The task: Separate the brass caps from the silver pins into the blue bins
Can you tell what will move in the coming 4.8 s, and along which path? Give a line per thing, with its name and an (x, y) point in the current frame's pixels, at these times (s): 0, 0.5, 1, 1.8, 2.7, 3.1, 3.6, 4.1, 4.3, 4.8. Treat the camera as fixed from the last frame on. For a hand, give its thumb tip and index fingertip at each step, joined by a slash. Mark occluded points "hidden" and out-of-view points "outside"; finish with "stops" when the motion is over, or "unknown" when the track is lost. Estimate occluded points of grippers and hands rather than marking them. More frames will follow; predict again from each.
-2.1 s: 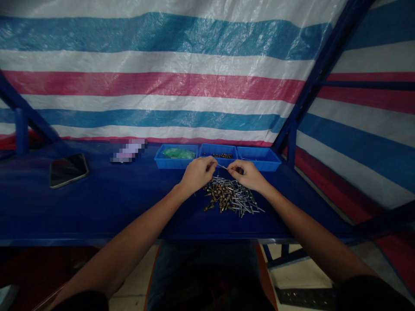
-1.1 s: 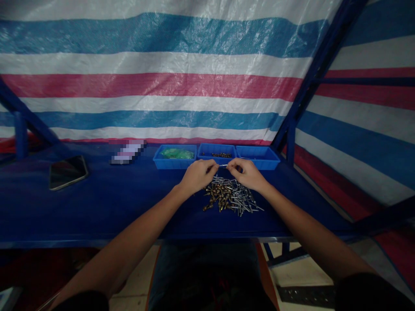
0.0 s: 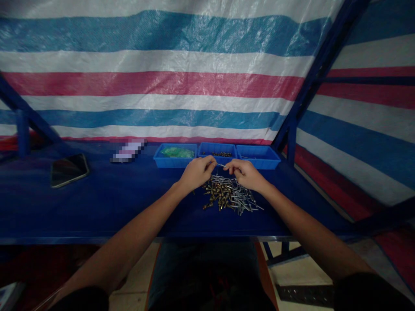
thin silver pin: (220, 165) (223, 167) (228, 156) (221, 168) (223, 165) (223, 166) (257, 145) hidden hidden hidden
left hand: (215, 164)/(215, 169) (217, 166)/(217, 171) (218, 169)/(220, 165) (216, 169)/(216, 172) (218, 166)/(218, 169) (218, 165)/(219, 170) (222, 176)/(224, 177) (219, 185)/(224, 185) (219, 186)/(222, 189) (217, 190)/(216, 190)
right hand: (235, 171)/(223, 172) (231, 170)/(226, 173) (236, 157)/(234, 161) (225, 171)/(223, 168) (228, 165)/(229, 170) (227, 164)/(228, 172) (261, 144)/(257, 153) (243, 152)/(244, 150) (239, 154)/(237, 155) (238, 156)/(236, 158)

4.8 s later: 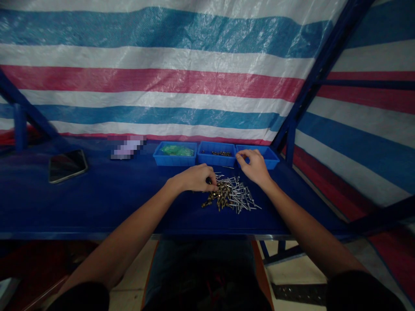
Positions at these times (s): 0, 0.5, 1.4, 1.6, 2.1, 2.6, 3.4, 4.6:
silver pin with brass cap: hidden (215, 183) (219, 170) (220, 168) (220, 166) stops
left hand: (216, 189)/(214, 188) (217, 191)/(218, 191) (216, 170)/(218, 174) (214, 167)/(219, 170) (218, 163)/(216, 172) (222, 167)/(219, 175) (219, 161)/(219, 173) (219, 168)/(222, 167)
right hand: (237, 155)/(235, 158) (230, 160)/(229, 162) (220, 173)/(220, 178) (222, 171)/(220, 176) (224, 164)/(223, 173) stops

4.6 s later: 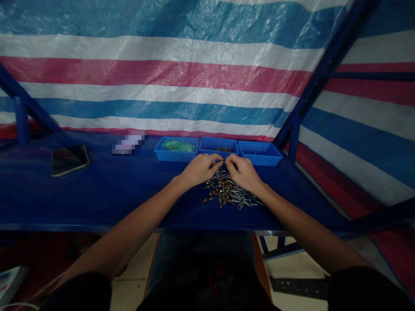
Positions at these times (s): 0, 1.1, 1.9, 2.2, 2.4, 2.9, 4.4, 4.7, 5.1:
left hand: (221, 164)/(224, 163) (220, 162)/(223, 165) (219, 167)/(221, 169) (217, 167)/(221, 168) (217, 166)/(221, 169) (204, 152)/(208, 147) (210, 160)/(218, 155) (216, 160)/(217, 156) (215, 158)/(216, 156)
right hand: (227, 162)/(226, 168) (226, 163)/(227, 170) (225, 167)/(226, 172) (224, 166)/(225, 172) (224, 167)/(224, 172) (224, 139)/(228, 139) (213, 157)/(216, 161) (215, 153)/(215, 157) (216, 152)/(219, 154)

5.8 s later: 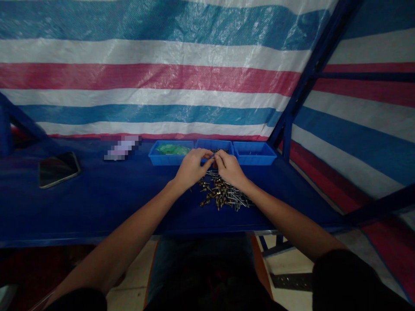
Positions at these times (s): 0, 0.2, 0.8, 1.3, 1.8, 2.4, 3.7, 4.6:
right hand: (215, 156)/(215, 163) (215, 156)/(215, 164) (215, 156)/(213, 160) (215, 158)/(213, 157) (214, 157)/(213, 158) (221, 150)/(219, 154) (214, 157)/(213, 161) (214, 157)/(212, 161)

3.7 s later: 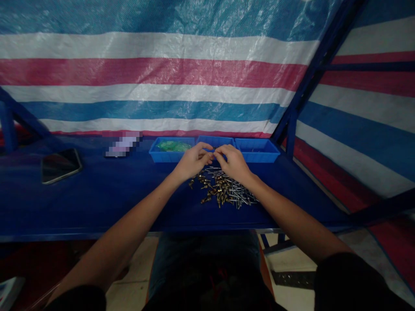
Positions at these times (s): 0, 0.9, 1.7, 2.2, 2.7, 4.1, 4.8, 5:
silver pin with brass cap: (213, 153) (214, 152) (212, 151) (232, 134) hidden hidden hidden hidden
silver pin with brass cap: hidden hidden hidden hidden (205, 172) (213, 153) stops
left hand: (211, 155)/(212, 150) (212, 155)/(213, 151) (211, 155)/(213, 154) (208, 154)/(212, 156) (204, 171)/(203, 173) (211, 156)/(212, 154) (213, 155)/(213, 160) (213, 156)/(213, 163)
right hand: (215, 153)/(214, 158) (215, 154)/(213, 158) (215, 154)/(213, 156) (235, 138)/(230, 136) (219, 149)/(219, 148) (215, 153)/(215, 157) stops

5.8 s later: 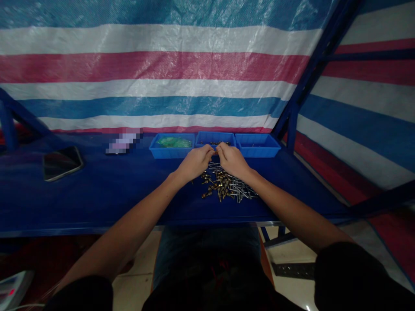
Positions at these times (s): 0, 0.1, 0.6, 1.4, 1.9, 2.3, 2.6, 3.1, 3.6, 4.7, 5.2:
silver pin with brass cap: hidden hidden hidden hidden hidden (209, 163) (210, 158) (216, 148) stops
left hand: (212, 152)/(214, 157) (212, 152)/(214, 157) (210, 149)/(211, 156) (212, 149)/(214, 147) (212, 158)/(214, 156) (208, 165)/(208, 167) (205, 158)/(207, 161) (211, 151)/(214, 150) (214, 153)/(216, 151) (213, 153)/(214, 154) (213, 150)/(215, 150)
right hand: (217, 148)/(216, 154) (217, 149)/(216, 153) (217, 151)/(213, 151) (215, 149)/(215, 154) (227, 140)/(226, 134) (212, 158)/(209, 155) (213, 160)/(212, 160) (214, 150)/(215, 152) (213, 147)/(216, 145) stops

